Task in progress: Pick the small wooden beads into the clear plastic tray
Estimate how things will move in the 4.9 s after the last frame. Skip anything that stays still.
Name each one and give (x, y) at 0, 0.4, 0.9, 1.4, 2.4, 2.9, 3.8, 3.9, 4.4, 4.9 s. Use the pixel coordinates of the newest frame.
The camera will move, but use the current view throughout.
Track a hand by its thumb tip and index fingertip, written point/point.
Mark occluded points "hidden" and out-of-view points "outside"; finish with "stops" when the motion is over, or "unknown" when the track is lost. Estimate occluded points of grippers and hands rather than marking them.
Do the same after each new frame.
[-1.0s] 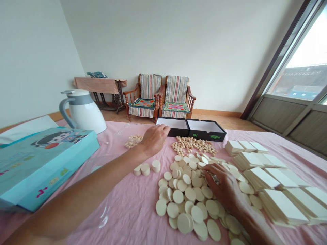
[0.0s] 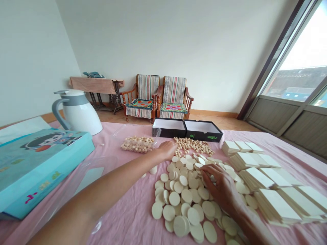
left hand: (171, 154)/(175, 153) (170, 141)/(174, 140) (160, 154)/(162, 153) (165, 189)/(170, 191) (145, 201)/(155, 202) (149, 201)/(154, 203) (147, 202)/(152, 207) stops
right hand: (203, 173)/(200, 173) (203, 172)/(200, 172) (204, 172)/(200, 173) (205, 171)/(201, 170) (189, 143)/(187, 145) (162, 131)/(160, 131) (159, 129)/(157, 128) (154, 129)/(152, 128) (173, 149)/(169, 150) (160, 132)/(157, 130)

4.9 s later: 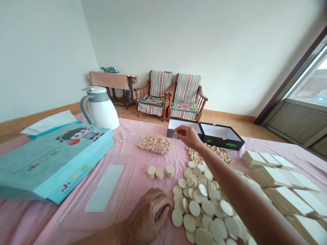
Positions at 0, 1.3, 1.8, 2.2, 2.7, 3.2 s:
right hand: (178, 134)/(176, 132) (185, 136)/(181, 135) (199, 148)/(196, 149) (179, 134)/(177, 131) (192, 144)/(191, 145) (176, 135)/(173, 133)

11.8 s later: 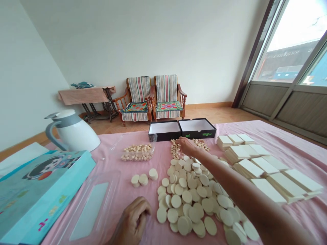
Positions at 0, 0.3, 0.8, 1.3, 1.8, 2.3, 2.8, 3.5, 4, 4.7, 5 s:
small wooden bead: hidden (167, 138) (157, 140) hidden hidden hidden hidden hidden hidden hidden hidden
right hand: (183, 147)/(179, 147) (171, 140)/(168, 140) (161, 142)/(157, 141) unknown

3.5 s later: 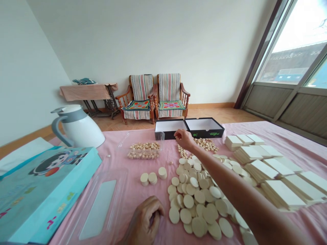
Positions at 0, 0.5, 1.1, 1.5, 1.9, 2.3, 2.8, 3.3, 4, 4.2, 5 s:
left hand: (157, 212)/(162, 220) (157, 213)/(162, 220) (157, 212)/(162, 220) (157, 213)/(163, 220) (157, 213)/(163, 220) (156, 212)/(162, 220) (157, 213)/(163, 220) (156, 214)/(163, 220) (155, 212)/(162, 217) (154, 204)/(158, 207) (154, 207)/(159, 203)
right hand: (179, 138)/(175, 137) (175, 158)/(171, 158) (166, 140)/(162, 138) (191, 152)/(190, 153) (190, 152)/(191, 154) (166, 138)/(163, 137) (192, 155)/(188, 157) (184, 149)/(181, 149) (192, 158)/(188, 159) (192, 157)/(189, 157) (185, 146)/(181, 146)

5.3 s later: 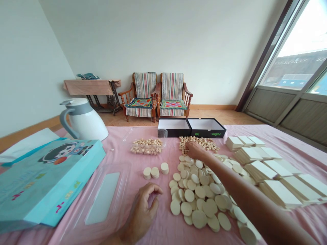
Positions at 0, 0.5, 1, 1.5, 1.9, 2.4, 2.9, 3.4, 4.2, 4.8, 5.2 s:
small wooden bead: hidden hidden hidden hidden (183, 145) (164, 135) hidden hidden hidden hidden hidden
small wooden bead: hidden hidden hidden hidden hidden hidden hidden hidden hidden (167, 137) (158, 132)
left hand: (156, 198)/(161, 194) (155, 200)/(162, 197) (155, 201)/(162, 198) (155, 200)/(162, 198) (155, 201)/(162, 199) stops
right hand: (191, 151)/(187, 150) (170, 139)/(169, 139) (183, 147)/(181, 148) (185, 152)/(183, 149) (185, 148)/(183, 148) (168, 137)/(165, 136) (183, 153)/(180, 153) (170, 140)/(167, 139) (186, 153)/(183, 152) (170, 139)/(169, 138) (160, 135)/(158, 134)

